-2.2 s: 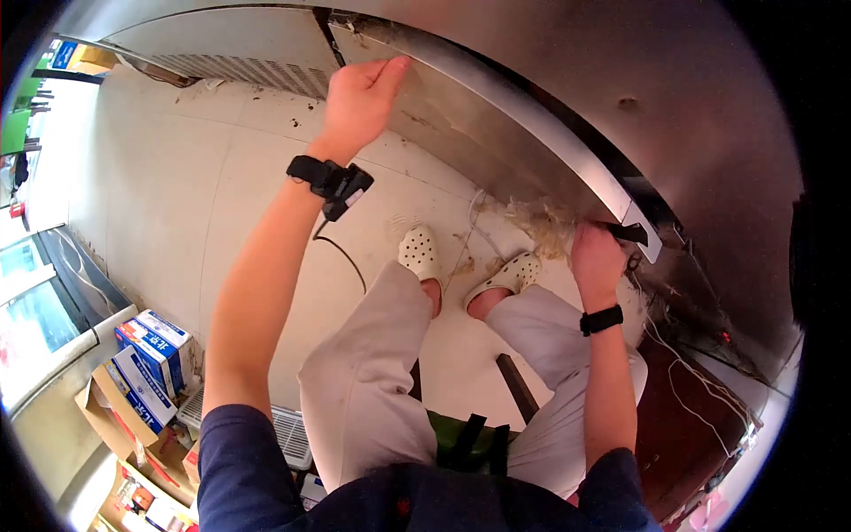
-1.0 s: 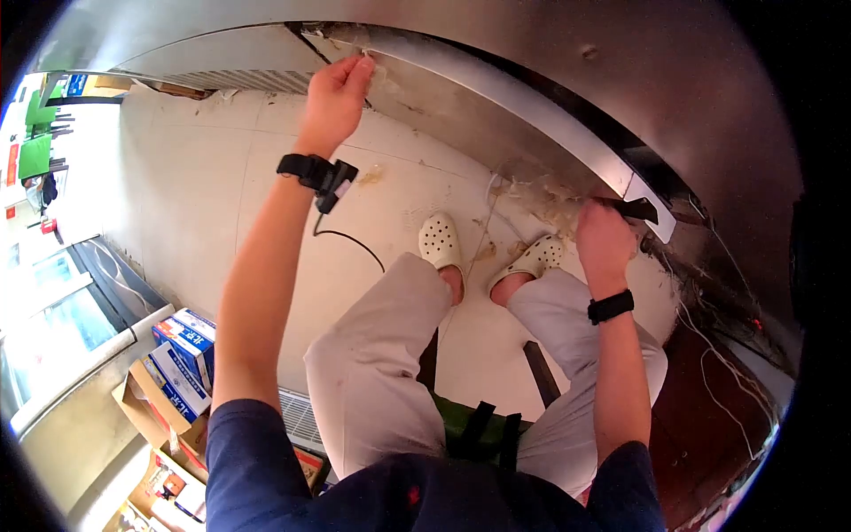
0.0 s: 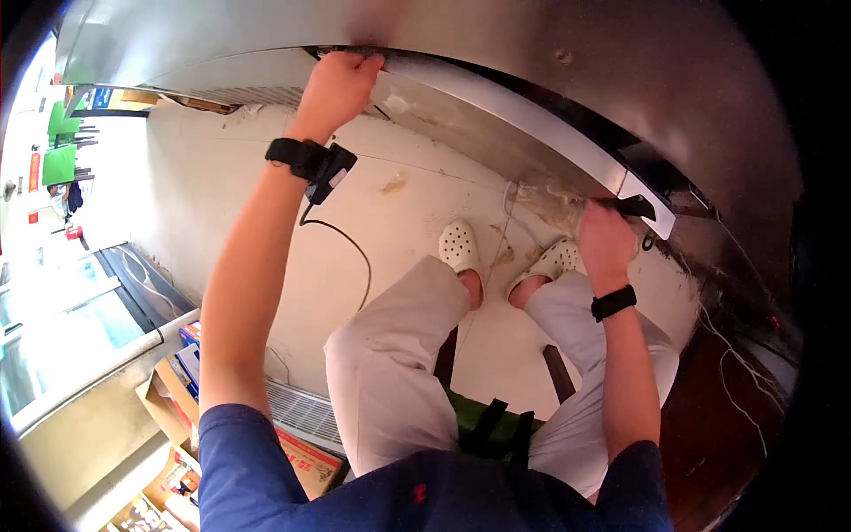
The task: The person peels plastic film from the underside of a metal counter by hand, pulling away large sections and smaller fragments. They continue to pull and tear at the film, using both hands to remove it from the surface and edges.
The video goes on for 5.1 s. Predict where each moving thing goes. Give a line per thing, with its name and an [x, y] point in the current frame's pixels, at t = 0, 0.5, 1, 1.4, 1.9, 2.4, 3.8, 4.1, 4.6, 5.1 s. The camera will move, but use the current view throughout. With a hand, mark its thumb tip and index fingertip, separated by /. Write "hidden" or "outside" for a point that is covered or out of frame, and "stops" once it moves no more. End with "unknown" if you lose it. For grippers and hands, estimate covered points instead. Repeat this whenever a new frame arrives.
left hand: [381, 60]/[365, 84] [350, 47]/[331, 59] [352, 40]/[349, 64] [376, 43]/[355, 79] [350, 45]/[341, 64] [330, 55]/[329, 78] [336, 48]/[330, 64] [335, 54]/[333, 72] [324, 90]/[333, 111] [349, 61]/[368, 75]

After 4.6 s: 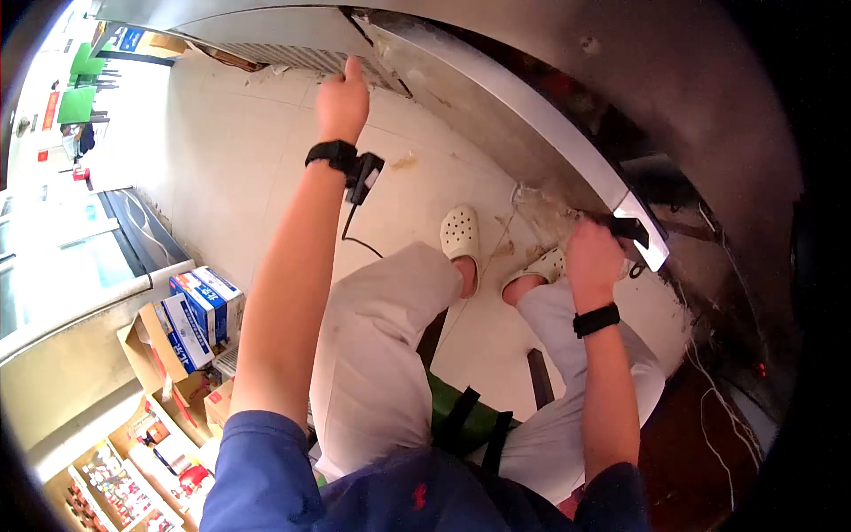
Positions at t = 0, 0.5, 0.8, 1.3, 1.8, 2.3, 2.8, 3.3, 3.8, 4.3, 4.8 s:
stainless steel cabinet door: [505, 130] [504, 124] [505, 107] stops
crumpled yellowed plastic film: [545, 213] [552, 212] [571, 193] [561, 179] stops
small translucent plastic film scrap: [416, 77] [416, 77] [416, 77] [416, 77] [416, 77] [416, 77] [416, 77] [426, 60] [423, 73] stops
left hand: [355, 65]/[359, 86] [383, 41]/[399, 57] [392, 39]/[411, 49] [393, 40]/[407, 57] [404, 52]/[413, 73] [434, 144]/[427, 152] [410, 119]/[422, 127] [425, 57]/[424, 70] [424, 62]/[422, 76] [424, 63]/[419, 78] [423, 74]/[425, 88]
right hand: [583, 231]/[584, 240] [584, 222]/[589, 234] [597, 181]/[599, 182] [506, 198]/[511, 205] [497, 213]/[500, 207] [478, 177]/[487, 169] [439, 127]/[435, 123] [448, 67]/[432, 75] [432, 76]/[422, 78] [436, 76]/[427, 90] [436, 72]/[420, 88]

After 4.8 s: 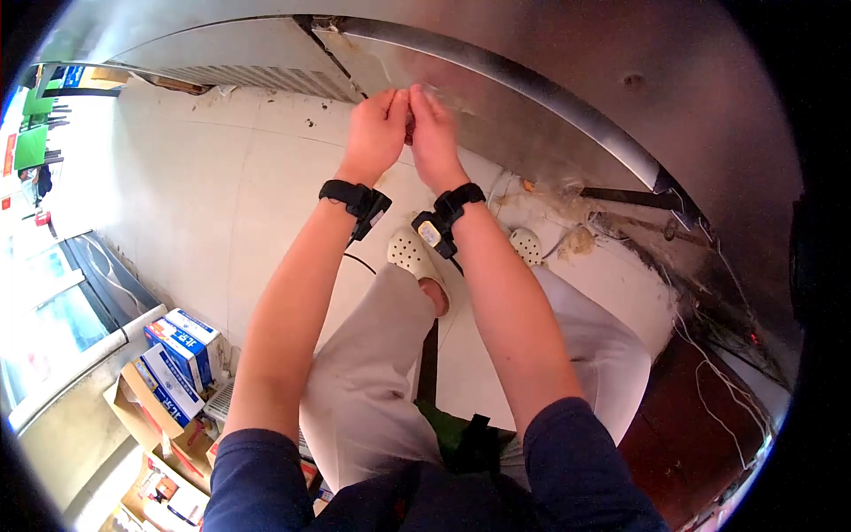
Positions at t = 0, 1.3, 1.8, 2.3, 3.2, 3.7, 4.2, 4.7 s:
small translucent plastic film scrap: [408, 101] [463, 149] [446, 186] hidden hidden hidden hidden hidden
left hand: [405, 93]/[407, 108] [459, 233]/[500, 193] [442, 220]/[437, 194] [471, 209]/[463, 190] [563, 201]/[542, 192] [563, 180]/[548, 187] [561, 195]/[542, 195] [562, 193]/[547, 191]
right hand: [418, 89]/[401, 109] [457, 124]/[449, 142] [451, 167]/[449, 160] [543, 183]/[542, 187] [573, 217]/[575, 211] [562, 218]/[572, 201] [571, 213]/[579, 202] [569, 198]/[567, 203]

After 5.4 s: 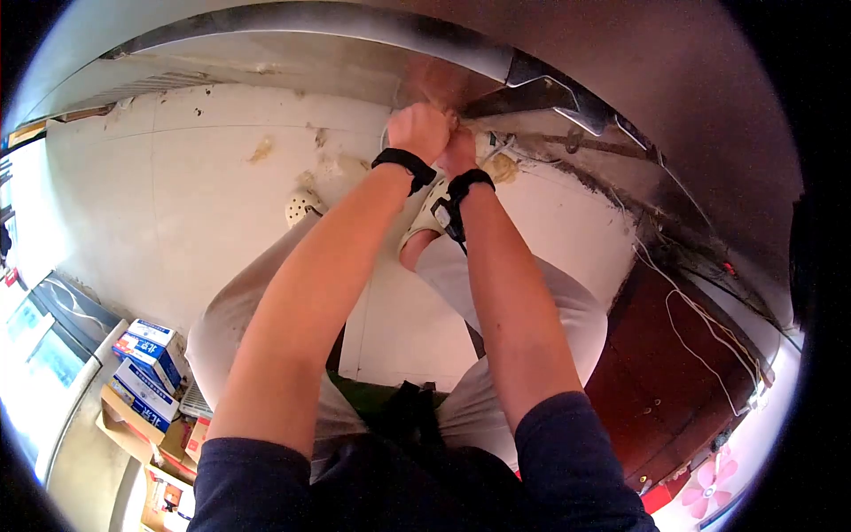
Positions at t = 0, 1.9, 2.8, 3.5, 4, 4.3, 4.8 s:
stainless steel cabinet door: [346, 60] [359, 79] [341, 61] [344, 66] [356, 57] [359, 61] [362, 65]
crumpled yellowed plastic film: [445, 120] [443, 135] [435, 116] [429, 112] [436, 106] [439, 108] [437, 102]
left hand: [454, 115]/[432, 126] [433, 160]/[449, 137] [451, 146]/[447, 141] [438, 152]/[439, 144] [456, 134]/[455, 122] [455, 127]/[456, 117] [460, 122]/[454, 129]
right hand: [434, 124]/[432, 124] [442, 156]/[447, 163] [484, 120]/[490, 142] [484, 115]/[493, 141] [485, 108]/[493, 134] stops

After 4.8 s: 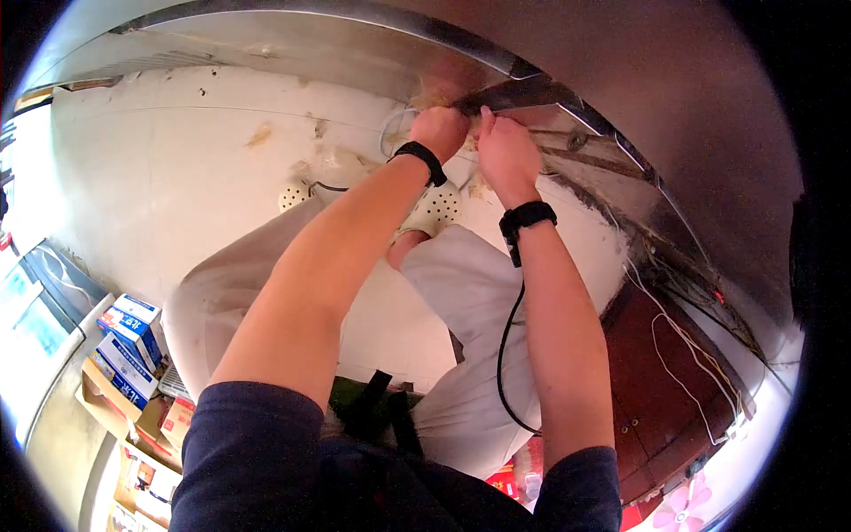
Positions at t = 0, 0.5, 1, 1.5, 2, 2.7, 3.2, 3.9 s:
stainless steel cabinet door: [366, 60] [360, 57] [355, 54] [352, 54] [356, 64] [334, 66] [341, 62] [353, 60]
crumpled yellowed plastic film: [439, 104] [443, 106] [437, 102] [435, 104] [426, 119] [440, 132] [462, 146] hidden
left hand: [461, 125]/[453, 132] [456, 127]/[453, 133] [457, 127]/[453, 125] [455, 130]/[451, 132] [447, 147]/[442, 153] [437, 176]/[445, 153] [455, 157]/[463, 138] [482, 158]/[450, 154]
right hand: [485, 111]/[488, 137] [486, 110]/[493, 138] [481, 112]/[490, 135] [482, 113]/[491, 138] [479, 119]/[488, 145] [465, 135]/[461, 137] [473, 145]/[470, 146] [468, 153]/[450, 157]

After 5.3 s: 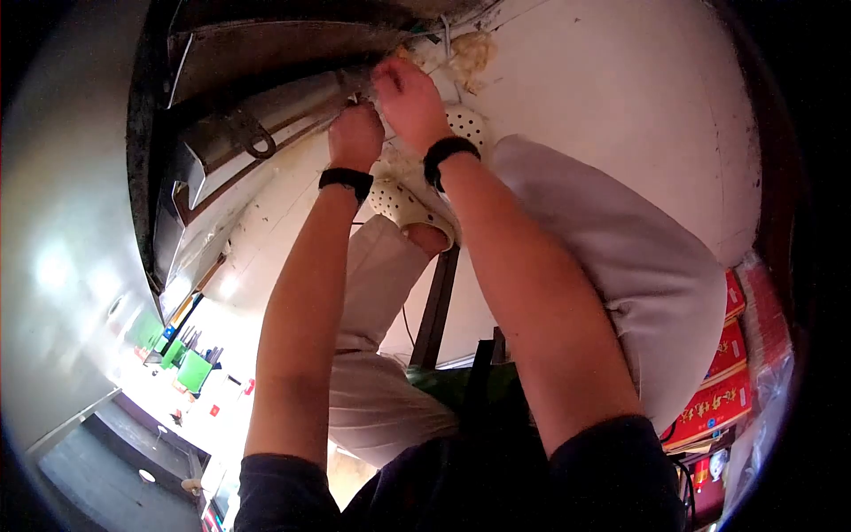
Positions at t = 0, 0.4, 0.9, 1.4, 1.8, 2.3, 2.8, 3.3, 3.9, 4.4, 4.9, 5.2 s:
stainless steel cabinet door: [219, 199] [221, 198] [223, 199] [224, 206] [221, 216] [226, 209] [230, 206] [233, 197] [234, 197] [233, 194] [252, 180] [254, 179]
right hand: [372, 80]/[375, 81] [348, 75]/[355, 73] [346, 69]/[358, 89] [354, 71]/[369, 80] [410, 66]/[417, 69] [405, 54]/[408, 53] [400, 59]/[406, 69] [346, 73]/[357, 68] [354, 77]/[362, 73] [355, 84]/[363, 76] [358, 81]/[364, 77] [363, 80]/[367, 75]

